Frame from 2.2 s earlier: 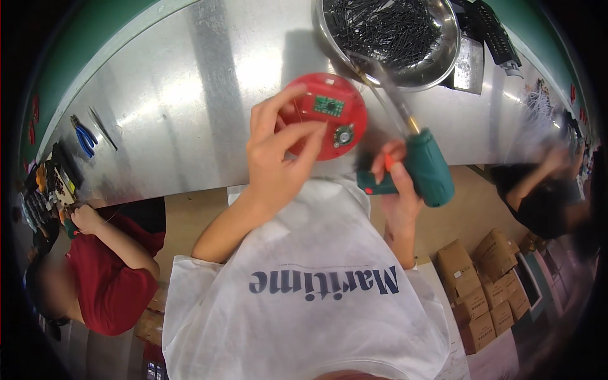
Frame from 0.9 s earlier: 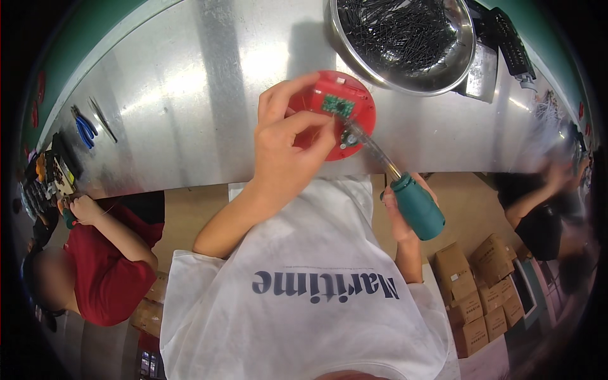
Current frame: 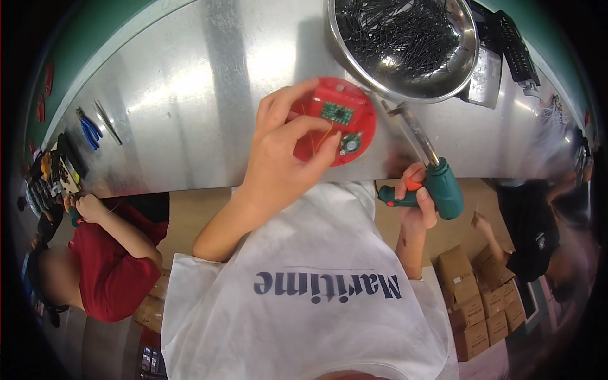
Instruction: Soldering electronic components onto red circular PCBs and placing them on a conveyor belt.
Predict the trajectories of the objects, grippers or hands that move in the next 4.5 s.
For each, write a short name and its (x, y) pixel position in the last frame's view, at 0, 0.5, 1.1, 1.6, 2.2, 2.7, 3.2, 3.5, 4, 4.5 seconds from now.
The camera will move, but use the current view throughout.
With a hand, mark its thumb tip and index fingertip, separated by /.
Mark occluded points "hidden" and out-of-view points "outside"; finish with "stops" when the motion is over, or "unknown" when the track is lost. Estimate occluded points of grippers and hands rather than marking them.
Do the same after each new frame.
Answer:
green soldering gun: (438, 182) (450, 174) hidden hidden (449, 187) (446, 176) (448, 182) (448, 156) (441, 155) (411, 143)
red disc with circuit board: (332, 121) (292, 91) hidden hidden hidden hidden hidden hidden hidden hidden
red disc with circuit board: hidden (36, 112) (36, 112) (54, 91) outside (319, 114) stops
left hand: (325, 135)/(325, 122) (267, 95)/(259, 61) unknown
right hand: (420, 193)/(418, 167) (441, 177)/(430, 164) (436, 186)/(429, 166) (471, 212)/(459, 193) (443, 191)/(432, 177) (437, 187)/(423, 174) (439, 190)/(424, 177) (404, 162)/(418, 140) (386, 165)/(410, 142) (358, 153)/(377, 127)

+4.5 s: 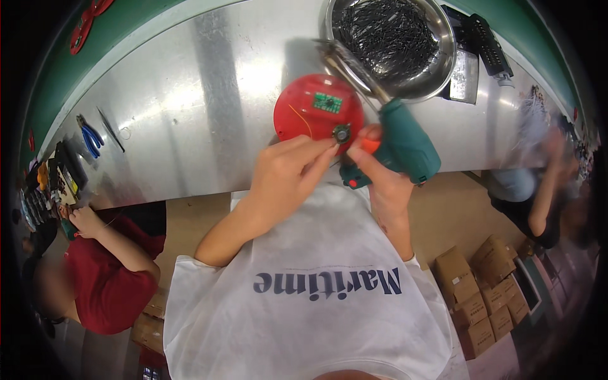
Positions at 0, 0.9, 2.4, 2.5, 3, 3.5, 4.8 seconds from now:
green soldering gun: (403, 138) (395, 135) (409, 187) (408, 188) (407, 190) (426, 190) (443, 172)
red disc with circuit board: (318, 117) (318, 117) (321, 117) (321, 117) (322, 118) (322, 119) (123, 9)
left hand: (328, 151)/(330, 140) (331, 163)/(334, 151) (320, 124)/(321, 119) (321, 123)/(322, 118) (320, 122)/(321, 117) (320, 122)/(320, 119) (116, 8)/(100, 17)
right hand: (356, 150)/(372, 127) (347, 152)/(361, 135) (381, 193)/(385, 181) (380, 195)/(385, 185) (378, 194)/(386, 183) (400, 196)/(402, 180) (434, 178)/(424, 171)

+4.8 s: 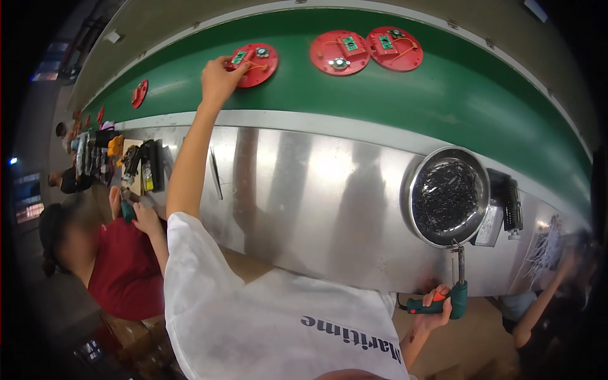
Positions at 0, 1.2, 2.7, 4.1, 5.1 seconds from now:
green soldering gun: (457, 295) (463, 290) (456, 293) (435, 288) (435, 286)
red disc with circuit board: (394, 48) (287, 41) (373, 63) hidden hidden
red disc with circuit board: (252, 65) (273, 86) (273, 86) hidden hidden
red disc with circuit board: (340, 52) (235, 62) (324, 78) hidden hidden
left hand: (250, 64)/(233, 60) (300, 44)/(296, 34) (408, 211)/(416, 199) (378, 298)/(378, 295) (347, 278)/(346, 273)
right hand: (449, 299)/(443, 292) (453, 294)/(445, 287) (449, 296)/(442, 288) (400, 293)/(417, 281) (400, 289)/(417, 278)

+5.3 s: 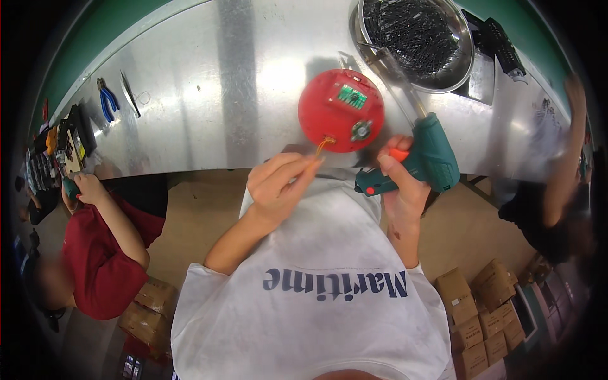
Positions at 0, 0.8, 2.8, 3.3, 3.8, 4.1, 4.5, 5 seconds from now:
green soldering gun: (431, 148) (418, 143) (433, 163) (424, 194) (422, 196) (425, 193) (438, 189) (450, 186)
red disc with circuit board: (341, 110) (341, 110) (345, 120) (345, 120) (345, 121) (345, 121) (343, 123) (343, 118)
left hand: (313, 163)/(310, 157) (323, 158)/(324, 149) (343, 131)/(346, 124) (344, 126)/(344, 122) (343, 124)/(343, 120) (343, 124)/(343, 120) (341, 126)/(340, 122) (335, 115)/(340, 86)
right hand: (384, 161)/(402, 141) (372, 158)/(385, 136) (402, 161)/(402, 153) (396, 200)/(401, 191) (393, 198)/(400, 189) (398, 198)/(402, 186) (416, 198)/(414, 172) (433, 193)/(429, 173)

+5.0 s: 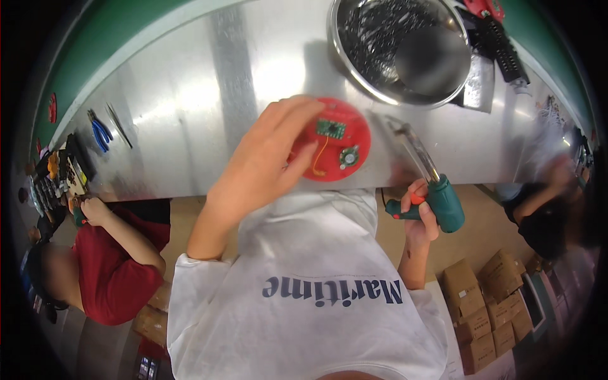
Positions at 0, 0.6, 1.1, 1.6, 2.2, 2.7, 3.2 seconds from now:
green soldering gun: (441, 199) (453, 188) (458, 202) (461, 214) (454, 187) stops
red disc with circuit board: (327, 139) outside outside stops
red disc with circuit board: (52, 107) (52, 107) (52, 107) (78, 64) (338, 124) (327, 124) (327, 124)
left hand: (314, 144)/(315, 114) outside (77, 51)/(75, 54) (62, 71)/(62, 71) (337, 122)/(354, 103) (386, 45)/(378, 39) (394, 36)/(387, 33)
right hand: (423, 207)/(420, 185) (445, 195)/(435, 182) (452, 184)/(439, 174) (459, 203)/(451, 195) (446, 191)/(436, 177) (445, 186)/(434, 174) (448, 189)/(438, 177)

